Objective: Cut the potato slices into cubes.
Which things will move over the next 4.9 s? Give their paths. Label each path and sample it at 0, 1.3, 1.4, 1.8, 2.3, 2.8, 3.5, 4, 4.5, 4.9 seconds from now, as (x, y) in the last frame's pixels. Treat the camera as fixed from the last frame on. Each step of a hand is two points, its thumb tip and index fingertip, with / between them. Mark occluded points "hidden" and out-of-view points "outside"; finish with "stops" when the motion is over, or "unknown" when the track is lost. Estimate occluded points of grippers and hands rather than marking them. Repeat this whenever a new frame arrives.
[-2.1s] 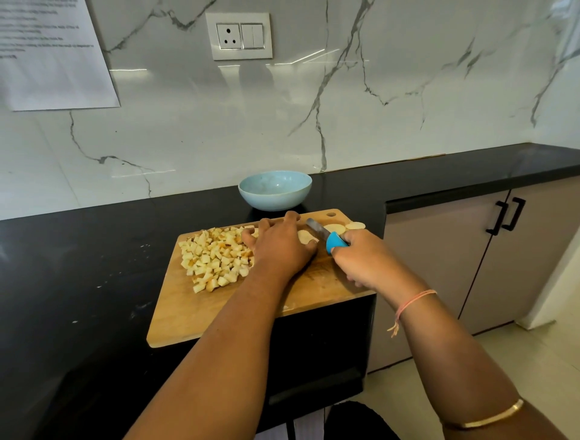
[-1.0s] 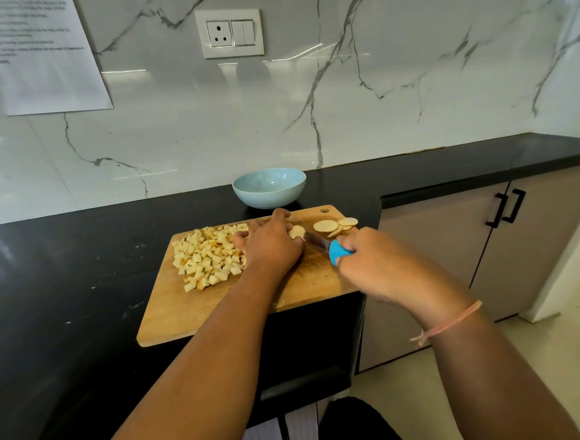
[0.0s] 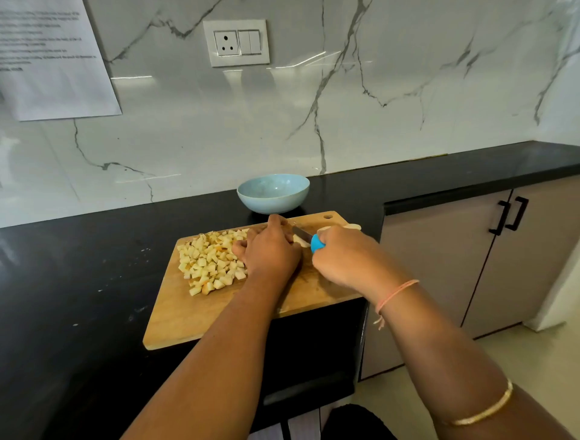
knife with blue handle: (316, 242) (339, 259) (336, 261) (343, 244) (321, 245) (335, 262) (334, 263) (309, 250) (334, 259) (316, 248)
left hand: (290, 239)/(285, 219) (304, 242)/(288, 215) (303, 244)/(290, 216) (303, 239)/(283, 219) (291, 238)/(290, 248) (292, 236)/(291, 248) (291, 236)/(291, 249) (285, 238)/(278, 223) (276, 232)/(276, 219) (289, 238)/(293, 238)
right hand: (318, 248)/(314, 236) (340, 269)/(334, 263) (334, 270)/(328, 261) (343, 251)/(337, 232) (318, 253)/(317, 247) (339, 271)/(331, 257) (339, 272)/(329, 258) (308, 257)/(304, 247) (337, 265)/(330, 250) (319, 256)/(313, 246)

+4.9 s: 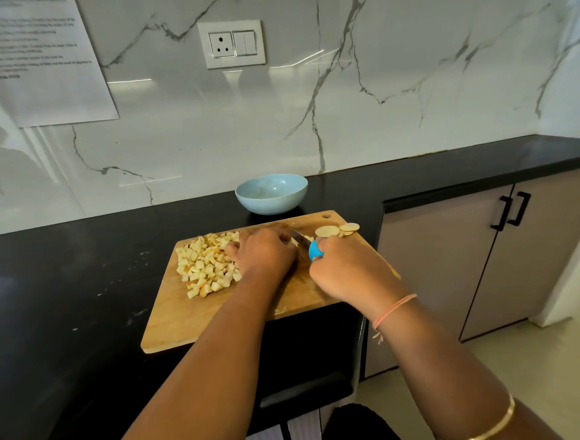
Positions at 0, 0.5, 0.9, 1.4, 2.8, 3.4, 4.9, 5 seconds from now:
knife with blue handle: (314, 249) (327, 263) (320, 254) (334, 257) (343, 209) (342, 215) (322, 238) (327, 246)
large round potato slice: (327, 231) (327, 231) (327, 231) (327, 231) (327, 231) (332, 229) (304, 238) (303, 238)
left hand: (286, 239)/(291, 239) (288, 237)/(290, 244) (265, 225)/(270, 225) (257, 225)/(261, 226) (273, 218)/(275, 210) (329, 238)/(325, 206) (299, 240)/(297, 243) (299, 241)/(297, 243)
right hand: (316, 257)/(310, 246) (331, 271)/(323, 257) (319, 263)/(317, 241) (330, 264)/(332, 249) (341, 216)/(340, 212) (342, 223)/(338, 217) (327, 243)/(321, 233) (331, 252)/(324, 239)

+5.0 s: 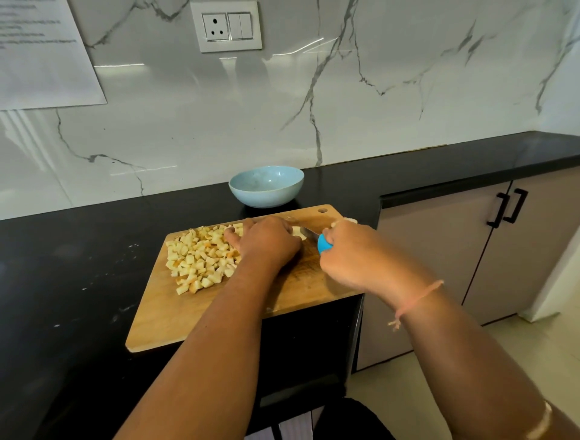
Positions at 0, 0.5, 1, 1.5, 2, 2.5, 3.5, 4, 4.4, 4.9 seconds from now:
knife with blue handle: (323, 242) (312, 235) (326, 244) (316, 249) (351, 241) (335, 239) (311, 229) (327, 257) (304, 242) (309, 238)
left hand: (294, 236)/(292, 238) (287, 234)/(288, 225) (283, 235)/(279, 213) (280, 234)/(256, 198) (318, 225)/(279, 193) (294, 232)/(278, 188) (284, 232)/(267, 206) (281, 232)/(266, 208) (278, 237)/(258, 206) (268, 230)/(253, 205)
right hand: (326, 249)/(319, 235) (314, 243)/(310, 230) (329, 253)/(321, 237) (319, 259)/(312, 240) (351, 245)/(345, 220) (335, 241)/(331, 214) (314, 236)/(306, 216) (328, 264)/(317, 235) (305, 248)/(299, 234) (313, 245)/(303, 214)

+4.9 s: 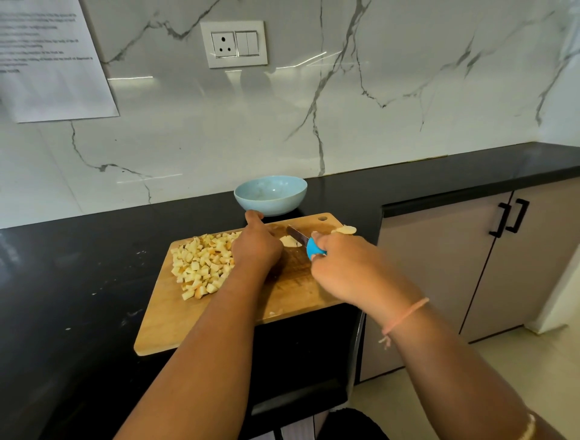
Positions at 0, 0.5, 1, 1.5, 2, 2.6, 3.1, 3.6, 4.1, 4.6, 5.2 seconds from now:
knife with blue handle: (312, 246) (308, 262) (304, 253) (304, 256) (325, 247) (334, 261) (363, 245) (345, 252) (337, 259) (328, 263) (326, 259)
thin potato sliver: (333, 240) (333, 240) (333, 240) (333, 240) (333, 240) (333, 240) (338, 239) (317, 241) (313, 240) hidden hidden
left hand: (272, 238)/(258, 214) (270, 236)/(259, 216) (272, 232)/(258, 213) (269, 234)/(260, 216) (268, 230)/(267, 216) (262, 232)/(266, 216) (331, 227)/(316, 225) (301, 233)/(297, 235) (304, 232)/(297, 237) (301, 234)/(299, 240) (300, 237)/(299, 248)
right hand: (315, 253)/(306, 223) (308, 271)/(298, 238) (304, 256)/(299, 228) (306, 266)/(298, 246) (325, 256)/(324, 241) (330, 269)/(327, 244) (360, 250)/(360, 224) (342, 256)/(342, 243) (338, 270)/(335, 253) (326, 272)/(325, 251) (324, 267)/(321, 267)

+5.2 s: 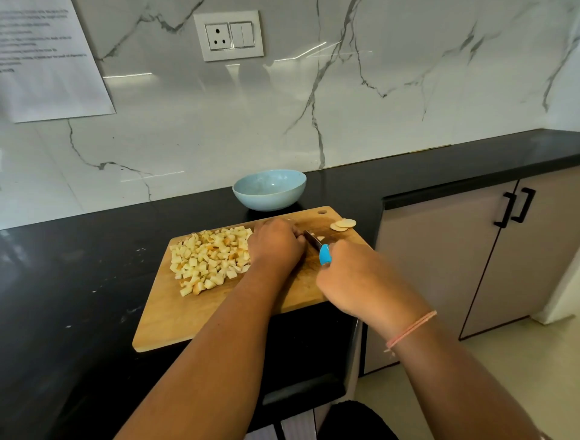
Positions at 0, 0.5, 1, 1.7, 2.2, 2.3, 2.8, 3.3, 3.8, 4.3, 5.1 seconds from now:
knife with blue handle: (324, 252) (306, 260) (333, 256) (394, 233) (366, 237) (361, 237) (364, 241) (360, 243) (342, 243) (333, 245) (342, 256)
small round potato slice: (346, 222) (346, 222) (346, 222) (351, 223) (336, 227) (336, 227) (334, 228) (315, 228) (306, 237) stops
small round potato slice: (338, 227) (338, 227) (338, 227) (350, 229) (328, 232) stops
left hand: (298, 231)/(298, 241) (271, 220)/(270, 215) (273, 219)/(275, 208) (346, 223)/(346, 209) (306, 234)/(310, 218) (296, 234)/(301, 217) (332, 228)/(317, 223) (307, 221)/(304, 222) (288, 224)/(287, 227) (297, 233)/(295, 233) (301, 234)/(298, 238)
right hand: (322, 260)/(319, 260) (304, 270)/(303, 248) (328, 264)/(329, 248) (389, 239)/(387, 227) (365, 242)/(360, 233) (361, 242)/(358, 233) (362, 248)/(360, 246) (358, 247)/(356, 239) (338, 247)/(338, 238) (330, 249)/(330, 240) (346, 265)/(339, 252)

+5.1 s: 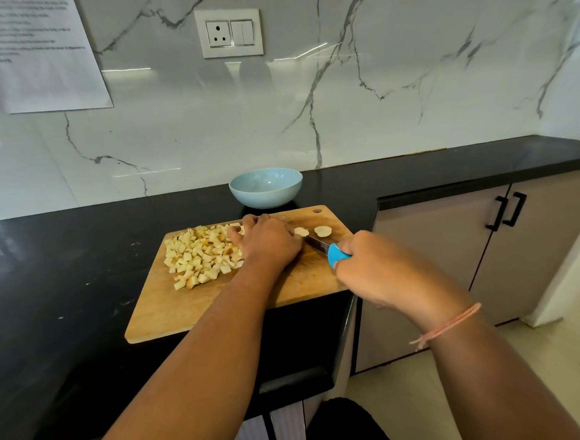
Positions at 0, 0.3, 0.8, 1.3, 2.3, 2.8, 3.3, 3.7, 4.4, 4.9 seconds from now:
knife with blue handle: (334, 253) (321, 234) (309, 233) (313, 237) (316, 241) (333, 241) (325, 227) (318, 237) (321, 259) (309, 247)
left hand: (295, 231)/(293, 236) (291, 231)/(290, 239) (291, 229)/(289, 236) (292, 230)/(289, 235) (290, 229)/(286, 233) (290, 232)/(301, 201) (295, 225)/(290, 225) (285, 228)/(286, 229) stops
right hand: (337, 262)/(331, 249) (323, 241)/(320, 231) (308, 236)/(312, 244) (312, 241)/(310, 240) (321, 247)/(319, 251) (337, 250)/(332, 235) (326, 234)/(322, 221) (317, 242)/(316, 231) (319, 267)/(319, 247) (306, 255)/(306, 246)

